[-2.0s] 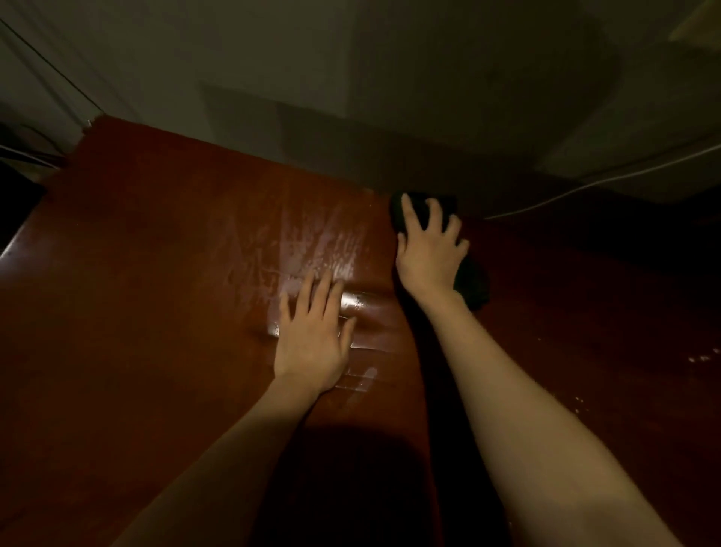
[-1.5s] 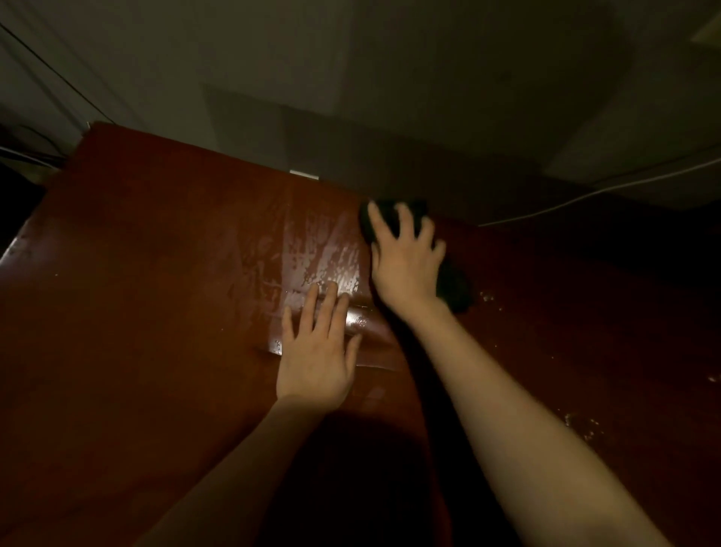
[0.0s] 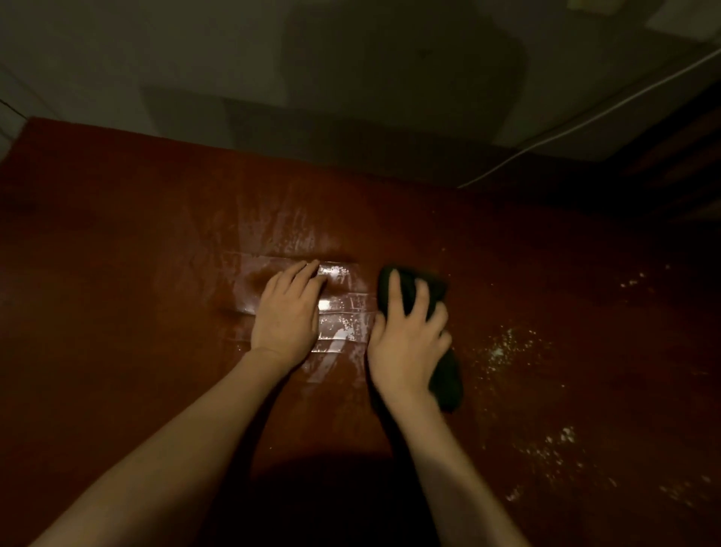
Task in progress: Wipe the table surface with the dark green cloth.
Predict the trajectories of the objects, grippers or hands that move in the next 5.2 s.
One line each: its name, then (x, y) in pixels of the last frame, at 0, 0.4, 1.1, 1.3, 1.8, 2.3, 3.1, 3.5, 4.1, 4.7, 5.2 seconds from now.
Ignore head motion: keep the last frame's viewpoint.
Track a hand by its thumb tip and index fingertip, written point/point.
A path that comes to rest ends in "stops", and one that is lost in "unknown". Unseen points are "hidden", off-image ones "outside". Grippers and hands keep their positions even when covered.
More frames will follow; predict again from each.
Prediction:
dark green cloth: (417, 336) (448, 259) (448, 239) (425, 292) (415, 261) (453, 245) (437, 391) (459, 332) (473, 454) (495, 478) outside
left hand: (316, 299)/(317, 280) (377, 273)/(361, 239) (375, 273)/(360, 242) (374, 272)/(360, 239) (372, 273)/(360, 242) (373, 273)/(361, 241) (372, 272)/(363, 243) (380, 351)/(385, 327) (411, 449)/(405, 411) (410, 447)/(405, 410) (411, 444)/(410, 404)
right hand: (379, 318)/(398, 274) (422, 229)/(442, 196) (415, 225)/(426, 186) (384, 294)/(401, 247) (380, 248)/(390, 205) (426, 222)/(447, 189) (389, 381)/(415, 331) (427, 307)/(446, 268) (431, 420)/(457, 379) (451, 441)/(480, 402) (467, 538)/(482, 485)

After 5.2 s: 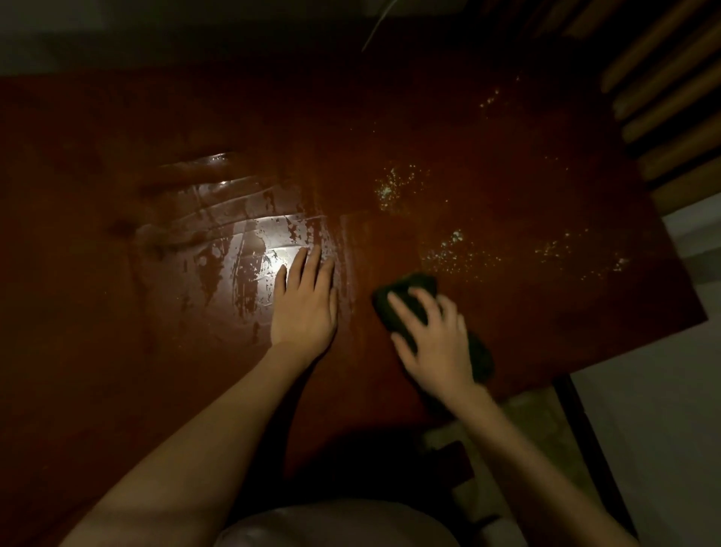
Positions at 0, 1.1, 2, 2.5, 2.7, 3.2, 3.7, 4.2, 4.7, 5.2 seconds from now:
dark green cloth: (433, 336) (477, 344) (419, 184) (416, 189) (402, 129) (382, 87) (383, 131) (394, 167) (426, 226) (451, 221)
left hand: (332, 285)/(325, 257) (336, 284)/(325, 264) (347, 234)/(330, 211) (334, 176)/(305, 156) (335, 175)/(306, 153) (334, 178)/(306, 162) (334, 180)/(306, 164) (334, 179)/(306, 163) (337, 177)/(308, 153) (376, 218)/(366, 198)
right hand: (393, 333)/(393, 290) (443, 352)/(434, 316) (383, 171)/(382, 133) (379, 185)/(378, 145) (370, 120)/(366, 81) (350, 76)/(347, 39) (348, 123)/(346, 85) (357, 171)/(358, 130) (392, 232)/(398, 191) (417, 211)/(424, 173)

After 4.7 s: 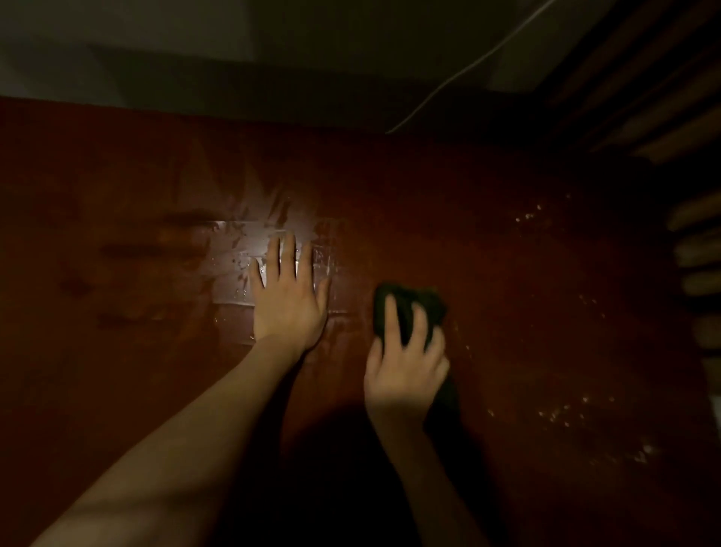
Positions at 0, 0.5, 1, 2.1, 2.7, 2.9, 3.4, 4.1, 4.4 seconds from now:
dark green cloth: (413, 352) (444, 354) (502, 403) (538, 516) (518, 459) (501, 346) (483, 343) (484, 211) (486, 226)
left hand: (326, 273)/(303, 237) (358, 329)/(353, 302) (413, 378)/(400, 344) (423, 385)/(401, 343) (423, 374)/(399, 342) (419, 338)/(398, 308) (415, 262)/(387, 230) (411, 263)/(383, 238) (413, 264)/(385, 236)
right hand: (374, 346)/(392, 303) (408, 331)/(425, 291) (462, 374)/(487, 337) (491, 503)/(501, 461) (466, 450)/(485, 405) (463, 320)/(474, 283) (438, 338)/(448, 297) (448, 202)/(447, 164) (453, 210)/(462, 168)

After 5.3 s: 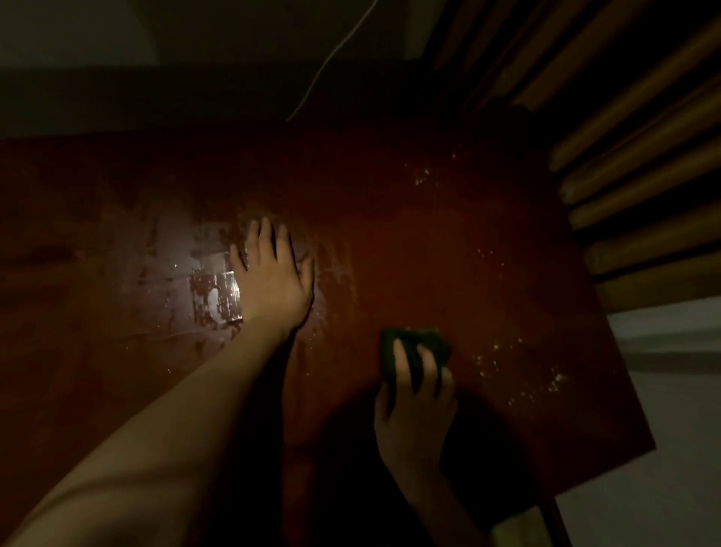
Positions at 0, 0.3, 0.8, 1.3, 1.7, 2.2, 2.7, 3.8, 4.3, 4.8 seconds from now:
dark green cloth: (417, 395) (440, 297) (486, 361) (535, 421) (532, 432) (586, 368) (623, 351) (637, 437) (544, 434) (585, 378)
left hand: (308, 252)/(278, 223) (305, 260)/(286, 240) (400, 380)/(395, 352) (435, 378)/(413, 347) stops
right hand: (383, 385)/(397, 345) (409, 280)/(421, 240) (452, 341)/(465, 304) (496, 416)/(498, 376) (498, 443)/(498, 399) (542, 356)/(555, 316) (590, 329)/(601, 295) (615, 411)/(645, 383) (512, 443)/(509, 403) (561, 356)/(578, 319)

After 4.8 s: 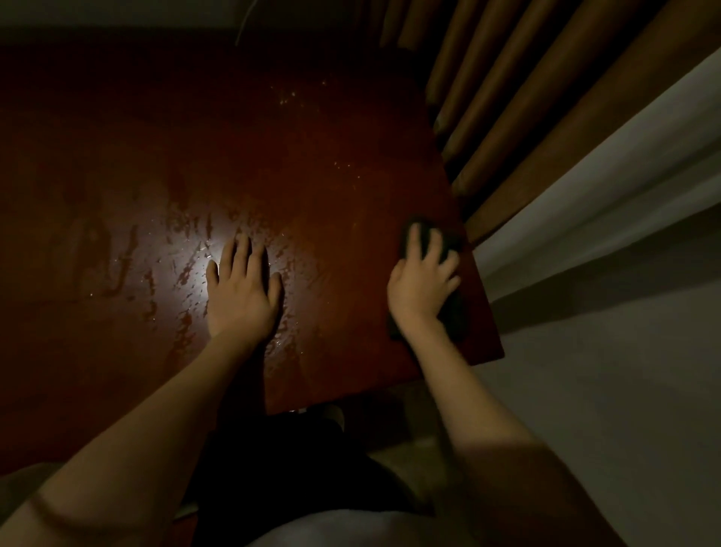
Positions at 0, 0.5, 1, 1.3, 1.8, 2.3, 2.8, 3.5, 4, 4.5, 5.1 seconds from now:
dark green cloth: (428, 282) (423, 242) (379, 242) (379, 222) (351, 156) (325, 171) (316, 162) (293, 125) (313, 151) (311, 119) (341, 93)
left hand: (274, 270)/(256, 243) (274, 269)/(256, 241) (276, 268)/(256, 244) (276, 268)/(257, 248) (264, 204)/(246, 191) (257, 157)/(230, 138) (256, 156)/(235, 142) (256, 159)/(237, 145) (257, 157)/(236, 144) stops
right hand: (404, 260)/(420, 222) (395, 226)/(407, 188) (343, 235)/(340, 200) (347, 222)/(343, 182) (319, 142)/(322, 110) (294, 176)/(291, 142) (286, 173)/(283, 133) (260, 121)/(259, 83) (282, 160)/(279, 119) (282, 115)/(280, 75) (312, 83)/(314, 49)

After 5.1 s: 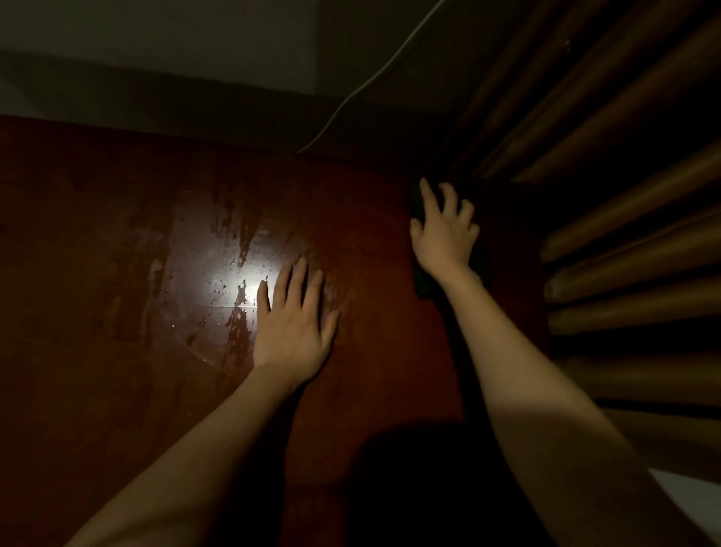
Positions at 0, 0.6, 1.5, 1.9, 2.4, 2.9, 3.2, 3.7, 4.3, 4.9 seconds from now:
dark green cloth: (446, 237) (465, 212) (439, 336) (529, 391) (500, 437) (425, 470) (512, 496) outside (557, 457) outside
left hand: (335, 305)/(314, 270) (388, 316)/(365, 277) (387, 314)/(369, 274) (379, 321)/(374, 295) (384, 397)/(387, 368) (337, 446)/(342, 402) (345, 486)/(339, 437) outside/(345, 533) outside/(334, 524) outside
right hand: (415, 220)/(426, 181) (434, 190)/(442, 154) (401, 322)/(419, 279) (502, 361)/(531, 329) (464, 413)/(484, 372) (376, 470)/(397, 414) (477, 458)/(505, 418) outside/(609, 528) (550, 425)/(574, 384) outside

